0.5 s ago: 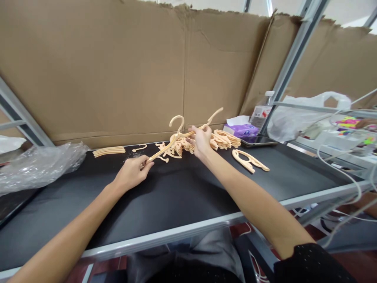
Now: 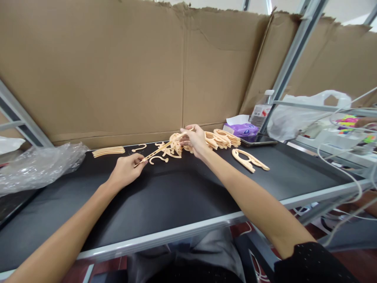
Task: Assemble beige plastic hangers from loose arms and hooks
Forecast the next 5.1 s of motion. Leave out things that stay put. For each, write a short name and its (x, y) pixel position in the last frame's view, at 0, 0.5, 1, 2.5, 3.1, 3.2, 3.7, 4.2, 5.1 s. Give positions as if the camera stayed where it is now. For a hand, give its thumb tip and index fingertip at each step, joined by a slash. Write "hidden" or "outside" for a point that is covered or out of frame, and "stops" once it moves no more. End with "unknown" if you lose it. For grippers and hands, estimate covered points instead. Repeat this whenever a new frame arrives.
beige folding hanger: (174, 141) (168, 131) (169, 131) (151, 174) (152, 184) (150, 186) (149, 192) (195, 188) (248, 159)
left hand: (146, 161)/(144, 163) (144, 160)/(139, 163) (130, 150)/(122, 145) (148, 160)/(148, 160) (154, 172)/(152, 169) (154, 172)/(153, 169) (150, 163)/(150, 166) (151, 163)/(149, 167) (151, 166)/(150, 167)
right hand: (182, 128)/(186, 127) (188, 126)/(190, 126) (190, 127)/(191, 127) (152, 163)/(149, 159) (156, 171)/(158, 171) (158, 168)/(157, 167) (158, 198)/(149, 187) (204, 200)/(196, 185) (245, 161)/(252, 162)

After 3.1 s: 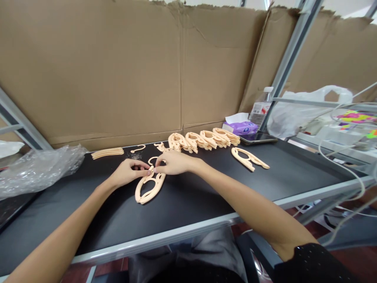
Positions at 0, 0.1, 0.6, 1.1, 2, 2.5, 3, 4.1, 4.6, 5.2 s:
beige folding hanger: (150, 186) (149, 187) (147, 193) (193, 189) (247, 157) (246, 156) (242, 155) (248, 156) stops
beige folding hanger: (249, 158) (249, 158) (249, 158) (249, 158) (249, 158) (249, 158) (240, 161) (248, 161) stops
beige plastic hook: (153, 159) (153, 159) (153, 159) (153, 159) (153, 159) (153, 159) (153, 159) (159, 167) (156, 150) (153, 151)
beige curved hanger arm: hidden hidden hidden hidden hidden hidden hidden (131, 161) (139, 178) (150, 174)
left hand: (152, 172)/(151, 170) (152, 173)/(152, 170) (149, 164)/(149, 166) (149, 164)/(148, 168) (150, 167)/(149, 168) (118, 159)/(118, 155) (113, 159)/(112, 154) (138, 163)/(138, 164) (156, 175)/(152, 174) (154, 170)/(157, 175)
right hand: (154, 172)/(157, 171) (157, 169)/(156, 168) (157, 199)/(147, 188) (203, 201)/(195, 186) (245, 160)/(251, 160) (245, 163)/(252, 161) (232, 158)/(234, 152) (168, 168)/(168, 170) (166, 153)/(167, 155) (161, 156)/(160, 158)

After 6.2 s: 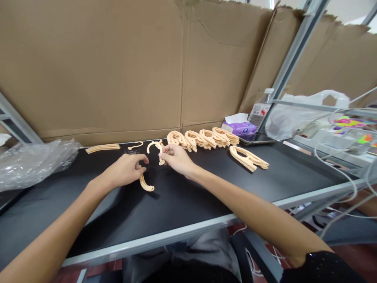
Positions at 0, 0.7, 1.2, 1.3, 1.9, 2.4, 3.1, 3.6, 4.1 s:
beige plastic hook: (154, 143) (157, 144) (155, 150) (156, 151) (157, 151) (158, 152) (155, 153) stops
beige curved hanger arm: (143, 182) (142, 172) stops
left hand: (145, 168)/(147, 167) (156, 179)/(154, 179) (154, 174)/(155, 177) (154, 174)/(154, 177) (154, 174)/(155, 178) (154, 175)/(155, 180) (152, 174)/(154, 178) stops
right hand: (159, 155)/(162, 155) (162, 159)/(162, 150) (159, 166)/(159, 162) (159, 167)/(159, 163) (161, 167)/(160, 162) (160, 168)/(162, 163) (159, 169)/(160, 167) stops

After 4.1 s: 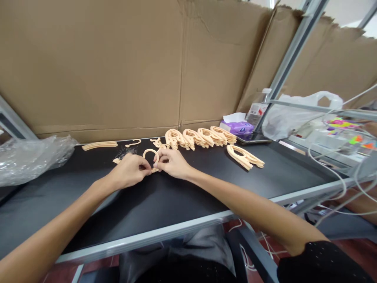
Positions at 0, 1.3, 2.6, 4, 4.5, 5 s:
beige plastic hook: (152, 151) (154, 149) (152, 154) (147, 145) (152, 148) (150, 152)
beige curved hanger arm: (137, 169) (135, 164) (130, 179) (161, 154) (161, 152) (160, 151)
right hand: (155, 166)/(156, 163) (155, 164)/(156, 163) (151, 163)/(155, 166) (164, 153)/(160, 150) (158, 154)/(158, 145) (158, 157)/(154, 149)

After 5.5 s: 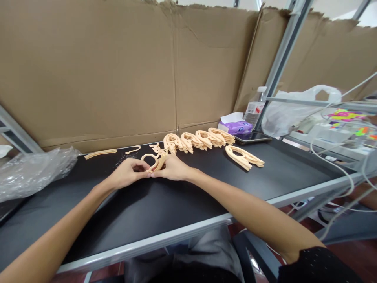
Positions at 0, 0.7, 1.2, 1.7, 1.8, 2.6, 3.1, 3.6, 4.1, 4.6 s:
beige plastic hook: (150, 156) (150, 149) (148, 168) (149, 176) (149, 176) (145, 168) (151, 151) (151, 174) stops
beige curved hanger arm: (161, 160) (165, 154) (166, 154) (165, 156) (165, 156) (165, 155) (167, 153) (165, 157) stops
beige curved hanger arm: (134, 172) (134, 168) (133, 165) (129, 162) (130, 161) (132, 165) stops
left hand: (154, 175)/(151, 174) (151, 172)/(149, 169) (151, 172)/(148, 170) (150, 168)/(148, 170) (150, 167)/(148, 169) (147, 167)/(149, 166) (149, 167)/(152, 164) (149, 167)/(150, 167) (146, 168)/(149, 169) (146, 167)/(149, 169)
right hand: (151, 176)/(153, 178) (157, 163)/(156, 163) (157, 163)/(156, 163) (155, 162)/(152, 162) (156, 161)/(152, 161) (156, 158)/(153, 158) (159, 156)/(154, 157) (158, 159)/(154, 160) stops

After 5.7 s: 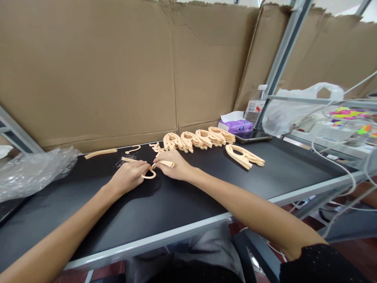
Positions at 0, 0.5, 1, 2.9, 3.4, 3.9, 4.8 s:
beige plastic hook: (150, 177) (150, 174) (151, 174) (141, 141) (141, 139) (131, 127) (122, 156)
beige curved hanger arm: (164, 163) (164, 162) (165, 161) (170, 151) (169, 149) (157, 147) (137, 170)
beige curved hanger arm: (132, 161) (133, 165) (131, 165) (135, 168) (133, 171) (120, 156) (92, 171)
small beige hanger clip: hidden hidden hidden (154, 147) (154, 147) (151, 152) (147, 161)
right hand: (157, 164)/(152, 167) (157, 164)/(153, 166) (158, 164)/(154, 165) (158, 154)/(157, 155) (156, 151)/(156, 151) (152, 162)/(153, 158) (155, 169)/(150, 175)

